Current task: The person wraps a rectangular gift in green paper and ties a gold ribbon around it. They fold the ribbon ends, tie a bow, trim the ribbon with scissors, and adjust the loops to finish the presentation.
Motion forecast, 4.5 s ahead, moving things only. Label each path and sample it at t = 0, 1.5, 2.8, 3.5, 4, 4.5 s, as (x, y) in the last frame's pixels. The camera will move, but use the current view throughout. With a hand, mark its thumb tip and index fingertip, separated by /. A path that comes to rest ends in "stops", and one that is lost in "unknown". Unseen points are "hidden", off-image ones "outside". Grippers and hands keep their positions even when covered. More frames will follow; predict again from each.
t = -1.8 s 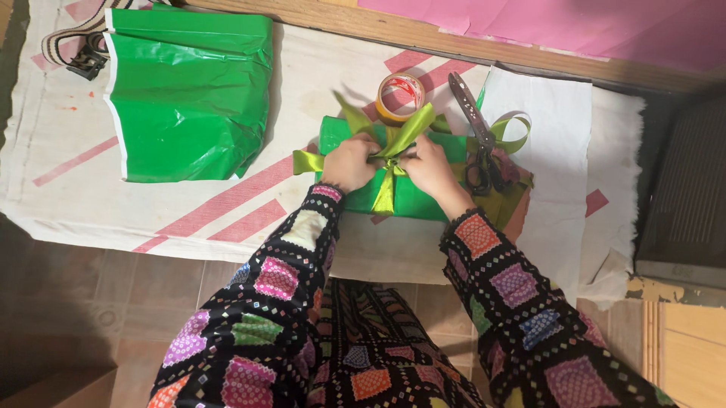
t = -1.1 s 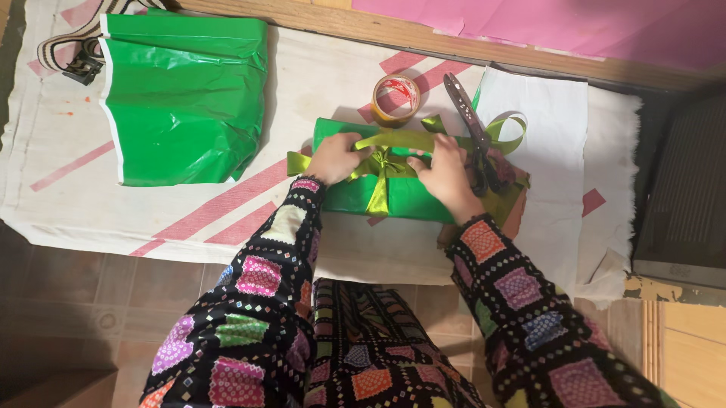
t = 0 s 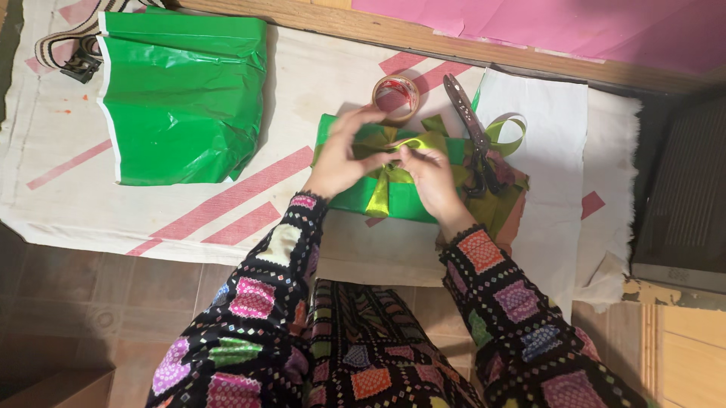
left hand: (390, 160)/(386, 120) (375, 120)/(379, 107) (375, 167)/(383, 105) (380, 149)/(379, 139) (394, 172)/(395, 146) (380, 148)/(379, 145)
right hand: (404, 152)/(395, 148) (424, 141)/(416, 142) (390, 167)/(393, 161) (411, 150)/(411, 139) (405, 150)/(411, 144) (423, 148)/(421, 143)

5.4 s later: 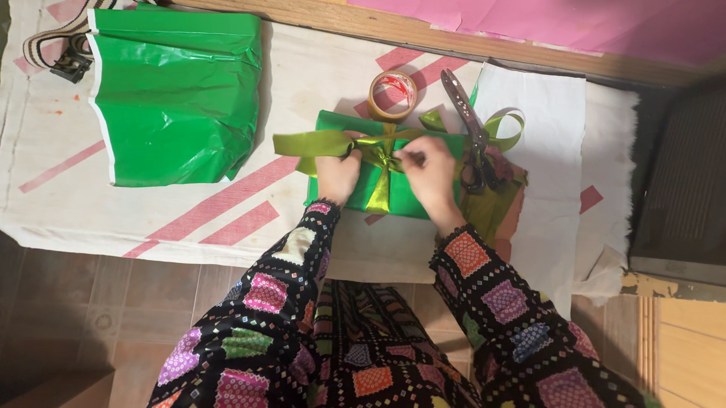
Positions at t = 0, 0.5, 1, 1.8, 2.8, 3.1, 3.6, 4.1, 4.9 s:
left hand: (356, 152)/(363, 138) (369, 149)/(361, 146) (360, 157)/(360, 150) (369, 172)/(377, 162) (337, 122)/(342, 136) (317, 118)/(332, 122) (328, 122)/(329, 113) (347, 118)/(349, 114) (337, 111)/(349, 122)
right hand: (400, 151)/(409, 145) (384, 167)/(388, 151) (385, 165)/(388, 149) (386, 161)/(391, 145) (461, 136)/(458, 133) (464, 134)/(459, 129) (435, 154)/(445, 136) (431, 151)/(425, 145) (431, 158)/(425, 164)

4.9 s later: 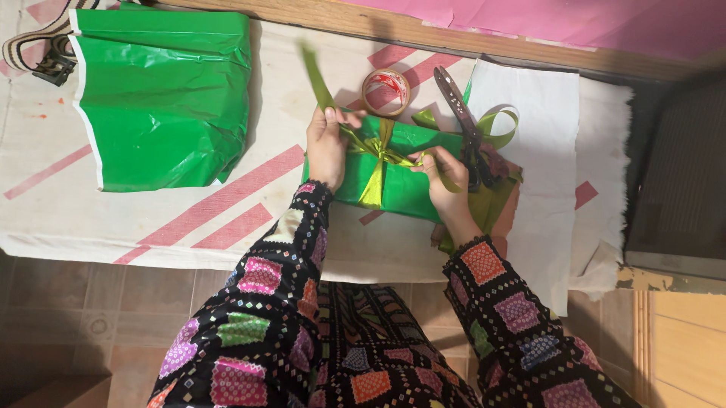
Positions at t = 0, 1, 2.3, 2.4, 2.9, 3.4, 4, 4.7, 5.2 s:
left hand: (330, 109)/(342, 120) (385, 151)/(386, 128) (344, 132)/(352, 135) (331, 131)/(344, 134) (325, 128)/(334, 139) (334, 132)/(336, 137) (364, 177)/(363, 155) (357, 142)/(370, 142) (372, 151)/(370, 134)
right hand: (425, 154)/(419, 160) (389, 127)/(389, 109) (404, 141)/(407, 139) (406, 149)/(409, 149) (421, 159)/(426, 158) (422, 162)/(435, 155) (405, 162)/(408, 155) (409, 135)/(401, 142) (389, 143)/(389, 130)

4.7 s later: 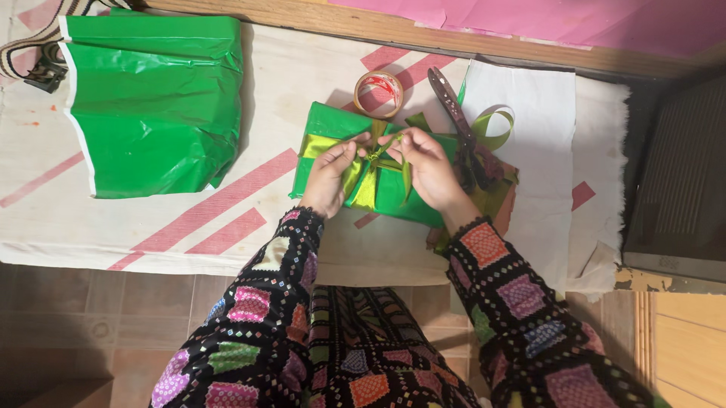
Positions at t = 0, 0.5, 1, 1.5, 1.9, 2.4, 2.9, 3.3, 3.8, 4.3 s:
left hand: (351, 144)/(366, 144) (367, 153)/(365, 136) (358, 162)/(366, 140) (360, 162)/(370, 147) (376, 164)/(377, 151) (365, 157)/(370, 151) (370, 153)/(361, 143) (371, 154)/(367, 136) (368, 153)/(367, 135) (369, 156)/(365, 128)
right hand: (404, 138)/(397, 144) (384, 145)/(384, 131) (388, 151)/(385, 138) (375, 157)/(377, 139) (382, 152)/(383, 143) (380, 154)/(375, 146) (373, 148)/(369, 139) stops

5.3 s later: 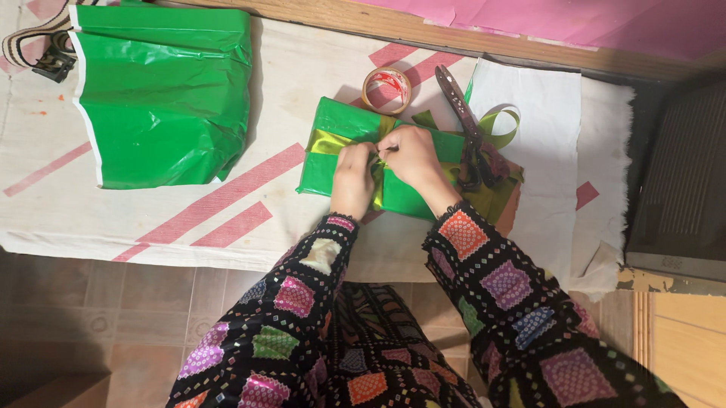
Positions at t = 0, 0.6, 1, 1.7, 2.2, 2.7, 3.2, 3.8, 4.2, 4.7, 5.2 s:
left hand: (366, 163)/(374, 149) (366, 167)/(377, 148) (376, 159)/(374, 148) (373, 158)/(365, 143) (367, 165)/(368, 158) (378, 162)/(379, 155) (385, 167)/(379, 157) (385, 171)/(378, 170) (382, 171)/(376, 168) (381, 173)/(376, 169) (366, 176)/(360, 174)
right hand: (383, 151)/(381, 145) (394, 156)/(389, 148) (392, 151)/(389, 145) (397, 162)/(383, 144) (400, 161)/(387, 141) (400, 162)/(387, 145) (406, 159)/(390, 145) (396, 158)/(410, 141) (405, 153)/(412, 137) (401, 157)/(412, 132) (406, 159)/(424, 136)

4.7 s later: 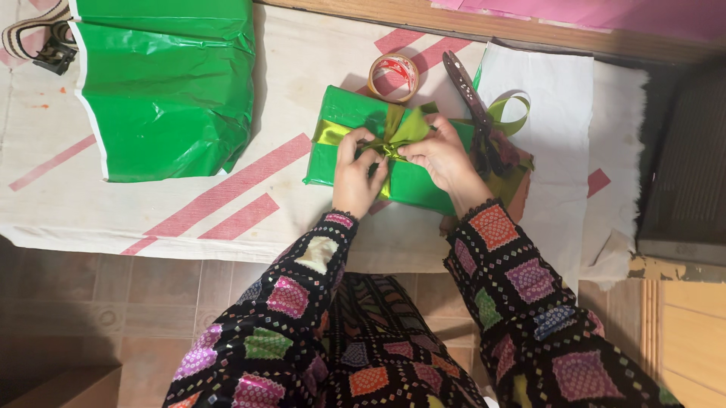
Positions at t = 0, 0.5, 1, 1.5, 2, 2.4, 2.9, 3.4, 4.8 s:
left hand: (383, 164)/(378, 161) (368, 168)/(362, 166) (374, 174)/(376, 157) (360, 165)/(367, 158) (365, 166)/(372, 151) (363, 156)/(362, 151) (360, 153)/(361, 146) (376, 157)/(374, 151) (377, 161)/(373, 144)
right hand: (405, 148)/(415, 122) (410, 150)/(428, 126) (396, 158)/(399, 141) (399, 154)/(399, 146) (400, 152)/(401, 143) (404, 149)/(405, 144) (414, 142)/(417, 140) (406, 146)/(406, 142) (417, 149)/(418, 133)

